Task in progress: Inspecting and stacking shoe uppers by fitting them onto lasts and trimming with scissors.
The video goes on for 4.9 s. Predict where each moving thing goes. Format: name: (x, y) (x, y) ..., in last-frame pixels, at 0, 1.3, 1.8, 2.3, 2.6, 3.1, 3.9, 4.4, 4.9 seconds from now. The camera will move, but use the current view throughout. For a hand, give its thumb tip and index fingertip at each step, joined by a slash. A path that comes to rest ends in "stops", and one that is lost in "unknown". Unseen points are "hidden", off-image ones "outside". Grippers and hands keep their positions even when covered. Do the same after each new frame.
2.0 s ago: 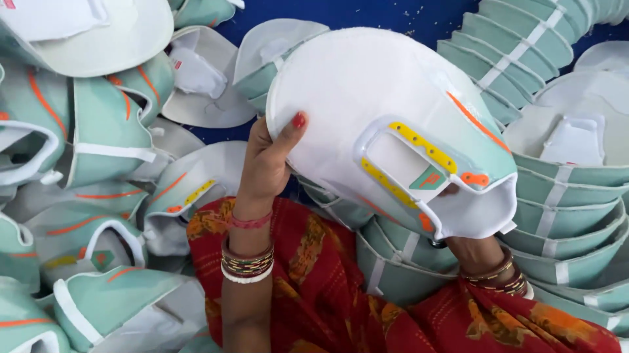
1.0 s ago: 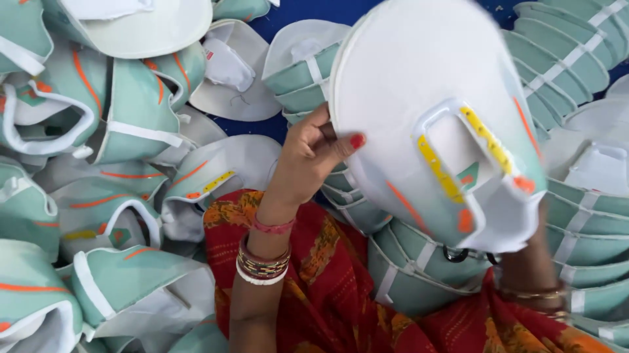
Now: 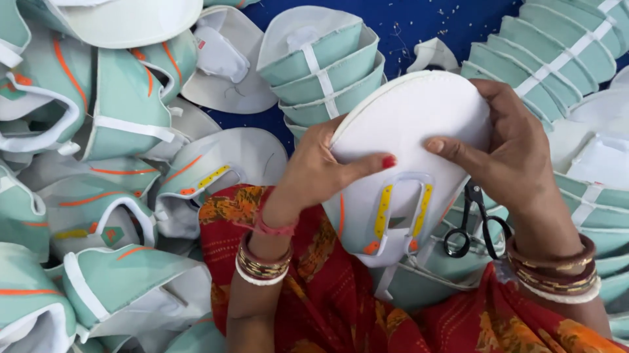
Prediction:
white and mint shoe upper: (405, 162) (264, 154) (302, 118) (352, 71) (437, 94) (420, 115) (423, 116) (422, 126) (433, 123)
left hand: (385, 163)/(381, 124) (202, 116)/(179, 89) unknown

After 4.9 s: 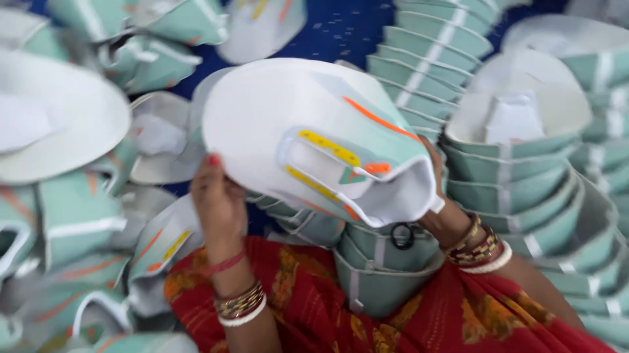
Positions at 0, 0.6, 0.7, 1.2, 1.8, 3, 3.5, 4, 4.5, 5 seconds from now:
white and mint shoe upper: (322, 139) (481, 33) (423, 58) (342, 188) (323, 180) (366, 41) (227, 94) (242, 83) stops
white and mint shoe upper: (162, 137) (162, 137) (162, 137) (162, 137) (162, 137) (162, 137) (162, 137) (150, 145) (186, 235) (336, 233)
left hand: (212, 159)/(221, 157) (204, 156)/(209, 138) (217, 163)/(221, 135) (288, 187)/(268, 138) (268, 166)/(263, 135) (177, 168)/(180, 154) (197, 182)/(169, 189) (144, 194)/(153, 194) (115, 263)/(119, 241) (297, 233)/(168, 206)
right hand: (411, 129)/(389, 131) (437, 153)/(445, 133) (419, 173)/(409, 163) (408, 164)/(393, 107) (354, 226)/(349, 193) (376, 87)/(378, 45) (232, 128)/(236, 127) (245, 102)/(250, 89) (275, 284)/(221, 237) (354, 205)/(343, 166)

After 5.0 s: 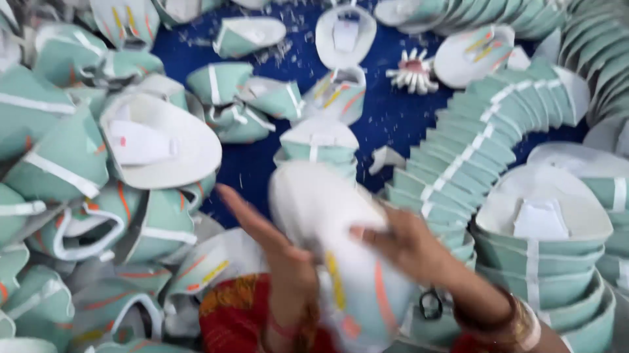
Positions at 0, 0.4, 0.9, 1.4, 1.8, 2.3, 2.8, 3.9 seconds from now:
white and mint shoe upper: (339, 250) (337, 221) (337, 235) (336, 243) (340, 244) (334, 242) (337, 247) (323, 207)
left hand: (313, 241)/(236, 203) (300, 229)/(305, 220) (304, 230)/(308, 221) (322, 243)/(318, 221) (322, 241)/(321, 227) (317, 242)/(318, 228) (319, 243)/(320, 231) (272, 222)/(292, 196)
right hand: (355, 229)/(351, 205) (373, 189)/(371, 174) (376, 197)/(370, 190) (359, 232)/(366, 210) (365, 229)/(362, 210) (358, 226)/(355, 216) (356, 223)/(360, 215) (280, 218)/(286, 172)

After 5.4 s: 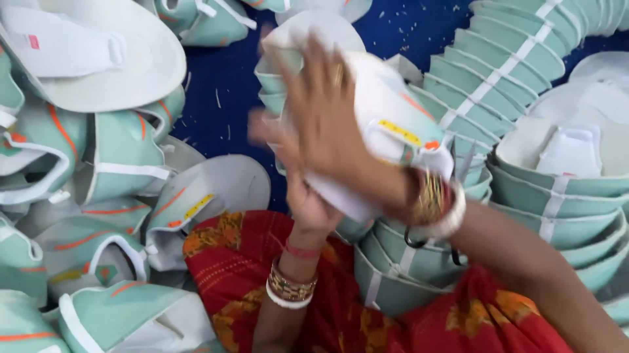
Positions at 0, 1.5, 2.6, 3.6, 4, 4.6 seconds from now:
white and mint shoe upper: (378, 132) (369, 174) (319, 137) (370, 173) (364, 118) (325, 93)
left hand: (286, 158)/(319, 124) (326, 144)/(301, 118) (408, 194)/(341, 110) (306, 134)/(321, 133) (337, 156)/(348, 144) (282, 152)/(320, 124)
right hand: (257, 115)/(275, 39) (411, 146)/(397, 151) (374, 150)/(347, 157) (411, 164)/(400, 148) (374, 119)/(428, 48) (302, 206)/(314, 128)

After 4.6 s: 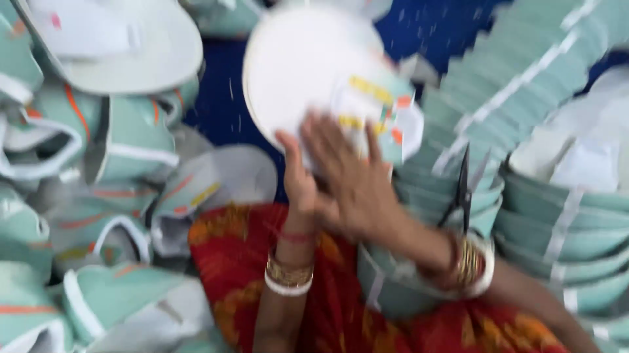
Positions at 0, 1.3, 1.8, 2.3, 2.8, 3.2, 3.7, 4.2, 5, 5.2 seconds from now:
white and mint shoe upper: (329, 88) (367, 157) (371, 158) (371, 171) (373, 176) (375, 173) (379, 186) (386, 187) (383, 190) (385, 192)
left hand: (283, 146)/(323, 121) (341, 156)/(329, 131) (345, 159)/(343, 147) (353, 160)/(345, 140) (361, 158)/(349, 126) (367, 165)/(356, 136) (351, 153)/(348, 140) (372, 166)/(359, 138) (362, 152)/(356, 144) (356, 153)/(355, 140)
right hand: (302, 202)/(317, 123) (394, 136)/(405, 116) (390, 148)/(408, 105) (396, 159)/(393, 139) (391, 157)/(397, 145) (395, 153)/(398, 139) (402, 160)/(401, 151) (407, 173)/(415, 129) (402, 140)/(405, 142) (403, 152)/(406, 145)

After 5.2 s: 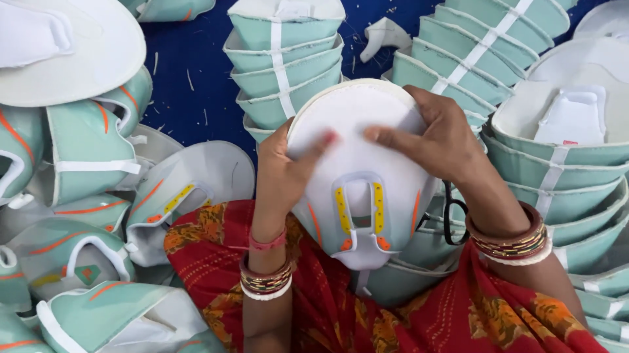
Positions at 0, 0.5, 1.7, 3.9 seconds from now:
white and mint shoe upper: (361, 172) (361, 170) (354, 181) (538, 138)
white and mint shoe upper: (59, 44) (59, 44) (59, 44) (21, 25)
left hand: (323, 134)/(322, 119) (338, 153)/(330, 119) (307, 128)/(335, 121) (27, 87)/(3, 108)
right hand: (375, 126)/(378, 118) (363, 143)/(394, 101) (378, 125)/(352, 134) (525, 75)/(522, 62)

